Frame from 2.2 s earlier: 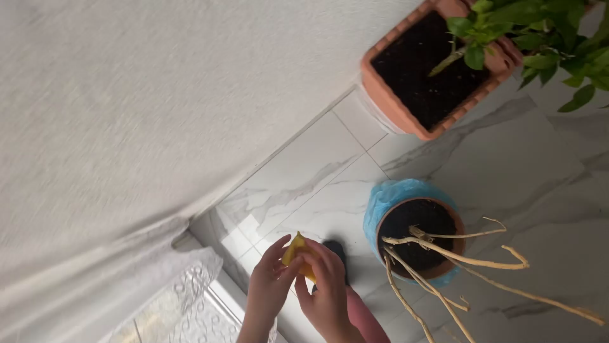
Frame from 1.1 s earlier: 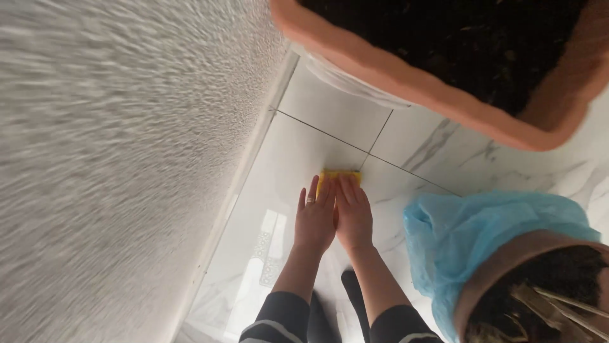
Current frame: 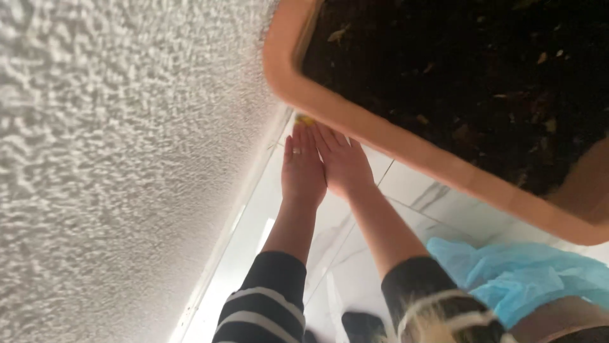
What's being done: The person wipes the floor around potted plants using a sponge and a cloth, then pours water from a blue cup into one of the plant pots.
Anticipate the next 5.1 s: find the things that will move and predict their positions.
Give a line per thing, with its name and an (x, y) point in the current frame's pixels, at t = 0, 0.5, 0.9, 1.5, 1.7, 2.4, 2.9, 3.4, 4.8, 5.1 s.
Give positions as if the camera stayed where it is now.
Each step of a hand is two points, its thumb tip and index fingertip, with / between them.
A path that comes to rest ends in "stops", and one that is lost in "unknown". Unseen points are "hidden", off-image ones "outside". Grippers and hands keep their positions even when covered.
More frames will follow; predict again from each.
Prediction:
yellow and green sponge: (306, 124) (398, 165) (342, 246) (278, 229) (264, 273) (298, 137) (319, 200) (287, 144) hidden (363, 204)
left hand: (317, 162)/(310, 131) (376, 187)/(384, 167) (328, 272)/(336, 244) (282, 268)/(276, 237) (290, 307)/(265, 284) (311, 182)/(293, 149) (314, 242)/(311, 208) (317, 190)/(286, 160) (385, 189)/(400, 168) (342, 243)/(357, 212)
right hand: (318, 157)/(313, 128) (373, 201)/(387, 167) (326, 276)/(338, 245) (286, 258)/(269, 234) (284, 308)/(257, 279) (309, 177)/(295, 143) (327, 238)/(313, 204) (301, 164)/(288, 142) (393, 192)/(409, 164) (351, 239)/(365, 209)

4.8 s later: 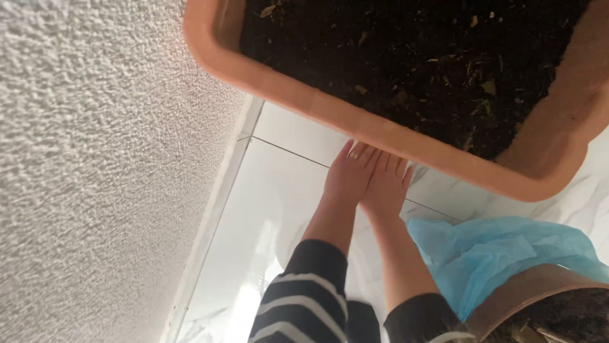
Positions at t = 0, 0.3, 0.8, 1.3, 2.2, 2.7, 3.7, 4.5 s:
yellow and green sponge: hidden (345, 188) (314, 165) (359, 191) (311, 134) (374, 151) (311, 247) outside
left hand: (366, 172)/(380, 149) (327, 228)/(340, 196) (313, 208)/(313, 174) (345, 225)/(357, 199) (317, 175)/(313, 143) (360, 179)/(372, 156) (314, 327)/(314, 255) outside
right hand: (375, 174)/(387, 145) (335, 223)/(347, 192) (324, 197)/(317, 166) (355, 226)/(360, 191) (331, 166)/(315, 137) (369, 185)/(378, 152) (325, 262)/(324, 253) outside

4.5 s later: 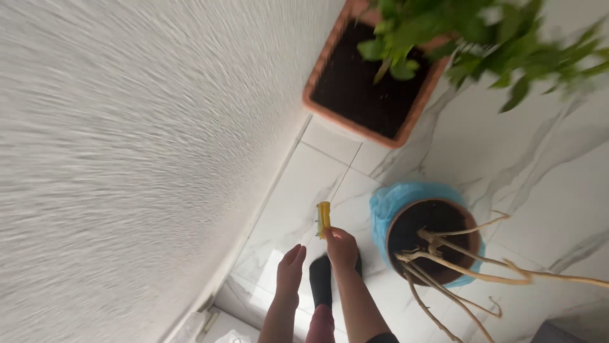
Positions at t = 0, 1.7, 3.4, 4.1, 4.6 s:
yellow and green sponge: (324, 219) outside outside outside outside
left hand: (304, 248)/(299, 245) outside outside outside outside

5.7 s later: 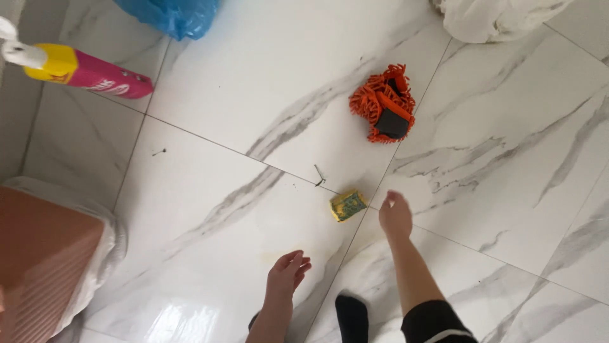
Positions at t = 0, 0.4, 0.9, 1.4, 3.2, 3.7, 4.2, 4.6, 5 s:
orange shaggy mop cloth: (383, 105) (381, 110) (467, 259) outside hidden hidden outside outside outside
left hand: (299, 258)/(303, 257) (310, 256)/(308, 246) outside outside unknown
right hand: (386, 202)/(387, 192) (386, 141)/(398, 124) (521, 308)/(519, 296) outside unknown

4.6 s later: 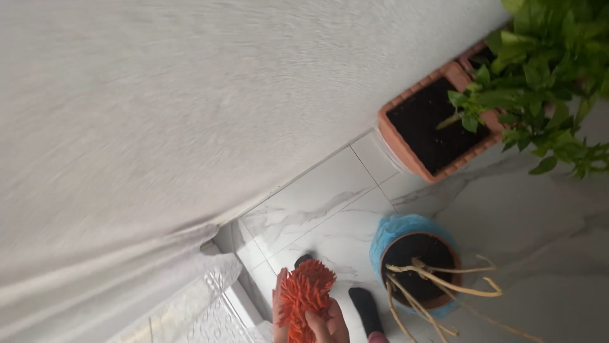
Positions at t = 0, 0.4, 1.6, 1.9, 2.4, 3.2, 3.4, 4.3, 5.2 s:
orange shaggy mop cloth: (305, 297) (330, 228) (346, 188) (346, 174) (328, 189) (309, 239) (309, 243) outside (420, 292)
round pot with bare branches and blue plastic wrap: (420, 271) (420, 271) (420, 271) (420, 271) (420, 271) (420, 271) (420, 271) (420, 271) (403, 242)
left hand: (314, 329)/(290, 299) (303, 251)/(305, 240) (329, 208)/(335, 198) (334, 193)/(338, 182) (304, 209)/(319, 201) (289, 242)/(302, 229) (296, 252)/(298, 234) (360, 310)/(358, 306) (351, 256)/(367, 259)
right hand: (308, 314)/(306, 294) (349, 228)/(356, 220) (373, 165)/(389, 166) (363, 143)/(374, 137) (338, 162)/(346, 152) (329, 238)/(326, 227) (327, 246)/(328, 239) (414, 342)/(423, 342) (419, 294)/(427, 275)

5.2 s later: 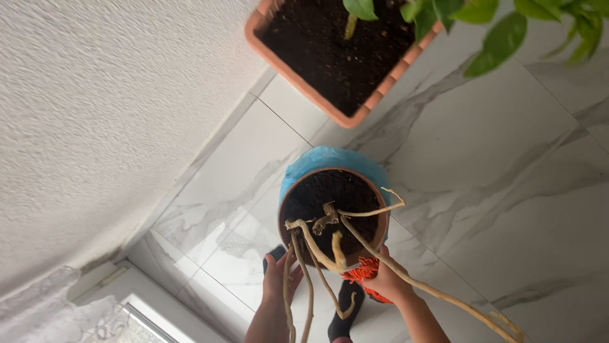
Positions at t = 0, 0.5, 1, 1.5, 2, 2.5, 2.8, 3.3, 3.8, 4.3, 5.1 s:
orange shaggy mop cloth: (365, 276) (292, 230) (274, 201) (296, 226) outside hidden hidden hidden hidden hidden hidden
round pot with bare branches and blue plastic wrap: (333, 217) (274, 160) (259, 127) (257, 127) (257, 127) (257, 127) (257, 127) hidden hidden hidden hidden
left hand: (268, 255)/(295, 249) (176, 196)/(225, 189) (163, 157)/(205, 151) (209, 222)/(226, 219) outside/(359, 334) unknown
right hand: (363, 279)/(373, 250) (292, 232)/(306, 207) (261, 201)/(294, 176) (295, 237)/(316, 199) outside/(451, 341) unknown

